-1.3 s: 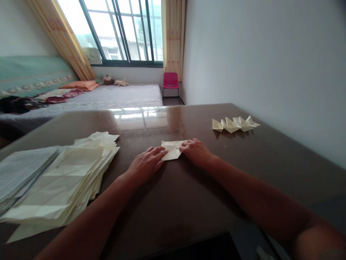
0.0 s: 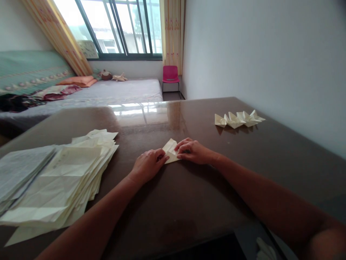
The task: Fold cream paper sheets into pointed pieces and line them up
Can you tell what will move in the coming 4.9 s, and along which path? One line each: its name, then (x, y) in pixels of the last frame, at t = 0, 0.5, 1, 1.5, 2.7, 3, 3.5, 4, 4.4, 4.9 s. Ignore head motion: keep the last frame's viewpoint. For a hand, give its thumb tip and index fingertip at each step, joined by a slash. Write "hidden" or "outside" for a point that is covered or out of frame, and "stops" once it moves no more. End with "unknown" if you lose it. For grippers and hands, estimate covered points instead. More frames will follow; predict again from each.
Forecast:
folded cream paper: (171, 152) (171, 152) (170, 152) (168, 151) (171, 151) (176, 159) (174, 158) stops
left hand: (167, 157)/(162, 161) (167, 155)/(164, 157) (164, 151)/(161, 153) (173, 168)/(176, 162) (165, 164)/(164, 165) (172, 162)/(169, 166) (169, 169)/(174, 160) (170, 168)/(173, 162) (170, 166)/(172, 163) (165, 156)/(167, 156)
right hand: (178, 157)/(178, 158) (177, 157)/(180, 158) (176, 157)/(179, 157) (177, 156)/(179, 157) (178, 165)/(182, 162) (176, 160)/(176, 161) (181, 157)/(173, 157) (178, 167)/(176, 160) (180, 163)/(179, 162) (180, 153)/(182, 154)

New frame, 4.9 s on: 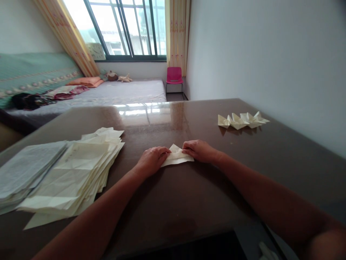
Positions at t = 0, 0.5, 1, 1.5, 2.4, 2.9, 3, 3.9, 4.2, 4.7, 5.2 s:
folded cream paper: (176, 155) (176, 156) (177, 155) (178, 155) (178, 155) (179, 138) (179, 138) (170, 155) (175, 151) stops
left hand: (169, 153)/(170, 154) (170, 154)/(173, 150) (173, 165)/(179, 157) (167, 165)/(169, 159) (173, 165)/(175, 167) (177, 152)/(176, 150) (176, 151)/(175, 150) (165, 152)/(169, 147) (174, 162)/(175, 159) (167, 152)/(168, 150) (167, 155)/(169, 149)
right hand: (183, 151)/(185, 153) (183, 152)/(185, 151) (184, 157)/(180, 155) (192, 163)/(190, 163) (186, 155)/(187, 153) (183, 156)/(176, 154) (187, 154)/(177, 154) (182, 159)/(178, 158) (183, 158)/(179, 159) (182, 148)/(184, 148) (182, 149)/(184, 148)

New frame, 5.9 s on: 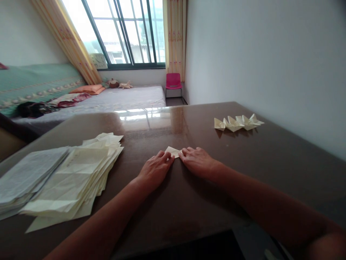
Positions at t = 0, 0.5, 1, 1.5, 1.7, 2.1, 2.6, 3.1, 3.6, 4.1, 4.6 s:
left hand: (171, 165)/(176, 159) (169, 161)/(170, 161) (175, 158)/(182, 153) (175, 160)/(183, 156) (176, 159)/(182, 156) (175, 156)/(178, 151) (174, 156)/(179, 148) (175, 153)/(177, 150) (176, 155)/(178, 151) (158, 149)/(158, 150) (167, 153)/(165, 149)
right hand: (184, 160)/(180, 157) (184, 151)/(184, 149) (186, 159)/(184, 156) (184, 154)/(186, 151) (185, 154)/(184, 154) (186, 157)/(184, 156) (184, 153)/(184, 153) (183, 154)/(182, 153) (183, 154)/(182, 156) (187, 155)/(188, 153) (184, 154)/(180, 153)

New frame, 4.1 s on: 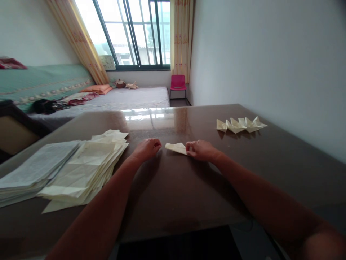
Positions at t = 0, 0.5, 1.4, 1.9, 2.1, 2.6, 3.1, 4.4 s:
folded cream paper: (178, 148) (176, 148) (171, 153) (171, 152) (170, 153) (172, 153) (171, 153) (178, 150)
left hand: (161, 146)/(160, 148) (169, 151)/(167, 147) (165, 151)/(166, 150) (167, 152)/(165, 157) (166, 153)/(166, 155) (167, 156)/(164, 161) (166, 154)/(166, 153) (168, 148)/(170, 151)
right hand: (189, 153)/(189, 152) (186, 152)/(182, 151) (176, 151)/(175, 153) (176, 151)/(175, 152) (176, 153)/(175, 154) (176, 152)/(175, 153) (176, 152)/(174, 149) (179, 145)/(181, 144)

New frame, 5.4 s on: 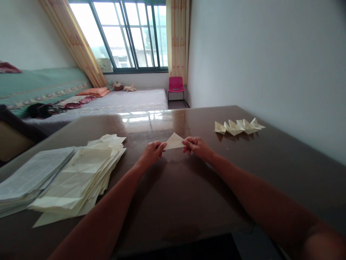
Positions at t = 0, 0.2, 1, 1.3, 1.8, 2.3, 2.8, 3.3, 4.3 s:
folded cream paper: (174, 142) (174, 142) (170, 142) (172, 145) (176, 149) (177, 157) stops
left hand: (167, 143)/(163, 153) (165, 142)/(162, 152) (172, 147)/(172, 136) (173, 149)/(173, 141) (177, 154)/(177, 145) (173, 155)/(178, 151) (169, 158)/(174, 158) (175, 160)/(173, 165) (174, 161)/(171, 165)
right hand: (182, 142)/(184, 149) (182, 142)/(185, 149) (177, 146)/(179, 156) (176, 152)/(175, 147) (176, 155)/(177, 144) (178, 152)/(179, 148) (185, 158)/(182, 154) (188, 158)/(185, 161) (186, 154)/(175, 148)

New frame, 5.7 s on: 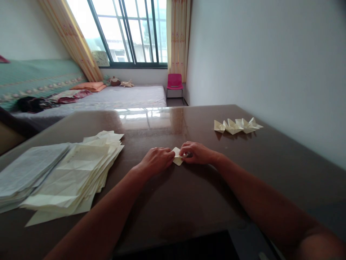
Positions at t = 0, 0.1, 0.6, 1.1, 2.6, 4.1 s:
folded cream paper: (177, 156) (177, 156) (177, 155) (177, 157) (177, 163) (178, 150)
left hand: (172, 159)/(169, 161) (172, 159)/(171, 161) (171, 150)/(171, 151) (173, 153)/(174, 152) (174, 159)/(177, 149) (173, 150)/(175, 145)
right hand: (184, 160)/(181, 158) (185, 158)/(181, 158) (181, 150)/(181, 148) (180, 151)/(177, 149) (178, 157)/(178, 154) (184, 149)/(180, 144)

